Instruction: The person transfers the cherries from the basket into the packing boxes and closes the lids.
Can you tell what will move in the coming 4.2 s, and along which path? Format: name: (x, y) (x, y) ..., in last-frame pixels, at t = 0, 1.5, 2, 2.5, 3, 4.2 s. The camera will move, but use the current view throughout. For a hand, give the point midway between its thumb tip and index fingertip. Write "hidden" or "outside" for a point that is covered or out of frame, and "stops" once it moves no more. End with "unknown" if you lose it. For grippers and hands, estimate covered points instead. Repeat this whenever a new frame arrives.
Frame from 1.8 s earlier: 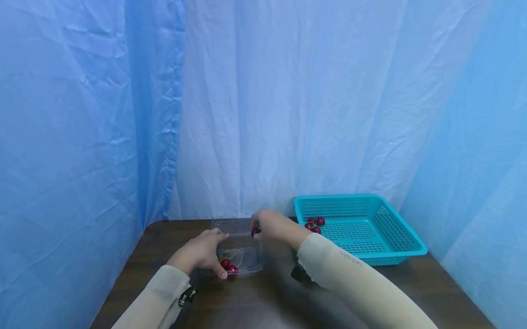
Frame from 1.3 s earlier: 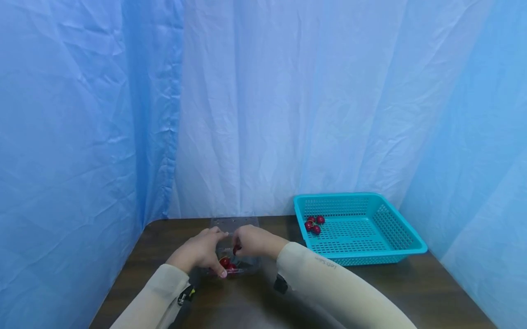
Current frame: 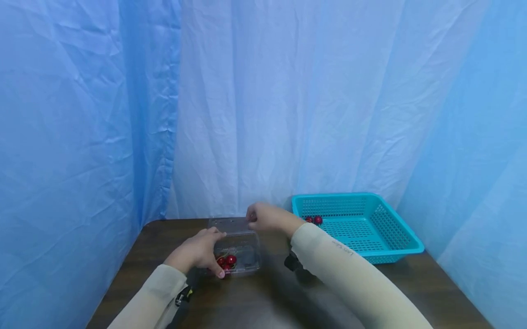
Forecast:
red cherry: (318, 220) (318, 220) (318, 220) (315, 222) (315, 220) (286, 202)
right hand: (246, 224) (312, 212) (310, 221) (309, 225) (311, 221) (280, 205)

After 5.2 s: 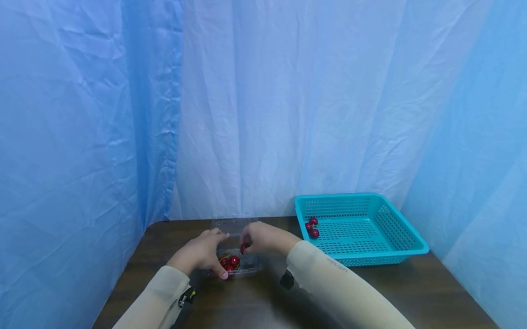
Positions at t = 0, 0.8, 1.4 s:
red cherry: (245, 247) (239, 262) (241, 267)
right hand: (242, 252) (237, 265) (243, 245)

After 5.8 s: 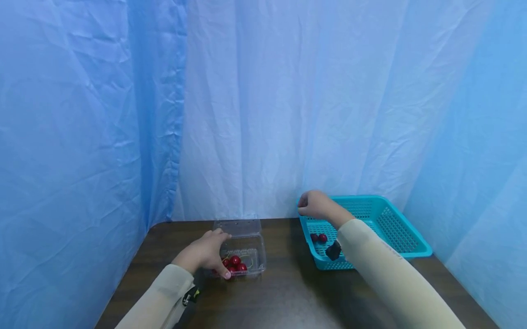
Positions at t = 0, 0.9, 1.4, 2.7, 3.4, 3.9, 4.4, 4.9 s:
red cherry: (302, 206) (263, 233) (247, 251) stops
right hand: (296, 211) (258, 236) (242, 255) (246, 237) (290, 206) (306, 218) (305, 230) (308, 238)

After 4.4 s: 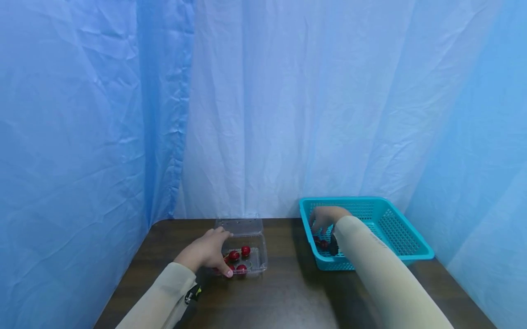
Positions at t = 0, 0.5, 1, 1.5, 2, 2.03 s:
red cherry: (317, 241) (317, 241) (317, 240) (316, 230) (308, 215) (306, 214)
right hand: (307, 230) (310, 238) (311, 240) (310, 229) (301, 214) (301, 214)

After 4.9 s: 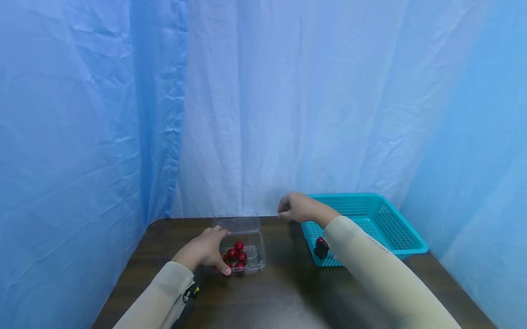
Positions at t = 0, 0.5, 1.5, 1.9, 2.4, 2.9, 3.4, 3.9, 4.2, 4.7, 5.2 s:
red cherry: (320, 241) (320, 241) (320, 241) (321, 241) (320, 233) (314, 215) (278, 224) (252, 240) (248, 243) (247, 248) (249, 249)
left hand: (229, 251) (229, 251) (229, 250) (229, 250) (229, 251) (229, 251) (229, 251) (230, 251) (232, 252) (231, 251) (213, 230)
right hand: (276, 217) (304, 215) (315, 237) (315, 239) (312, 233) (305, 214) (272, 224) (245, 245) (244, 247) (241, 245) (252, 219)

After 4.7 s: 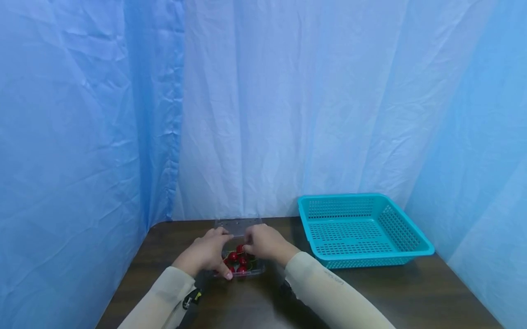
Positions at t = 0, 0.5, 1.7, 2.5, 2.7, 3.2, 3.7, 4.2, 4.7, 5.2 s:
red cherry: (233, 257) (233, 257) (229, 260) (229, 257) (230, 256) (230, 249) (231, 248) (232, 244) stops
red cherry: (241, 270) (241, 270) (244, 276) (242, 273) (243, 272) (243, 266) (243, 263) (246, 258) stops
red cherry: (244, 261) (244, 261) (248, 266) (251, 265) (252, 264) (252, 259) (252, 258) (255, 253) stops
red cherry: (249, 250) (251, 252) (254, 259) (252, 254) (253, 253) (254, 248) (255, 247) (256, 242) stops
left hand: (232, 254) (214, 232) (215, 239) (213, 236) (213, 235) (210, 221) (212, 222) (216, 233) (216, 234) (216, 240)
right hand: (243, 248) (253, 221) (255, 235) (254, 229) (255, 229) (256, 227) (258, 227) (264, 224) (263, 228) (263, 233)

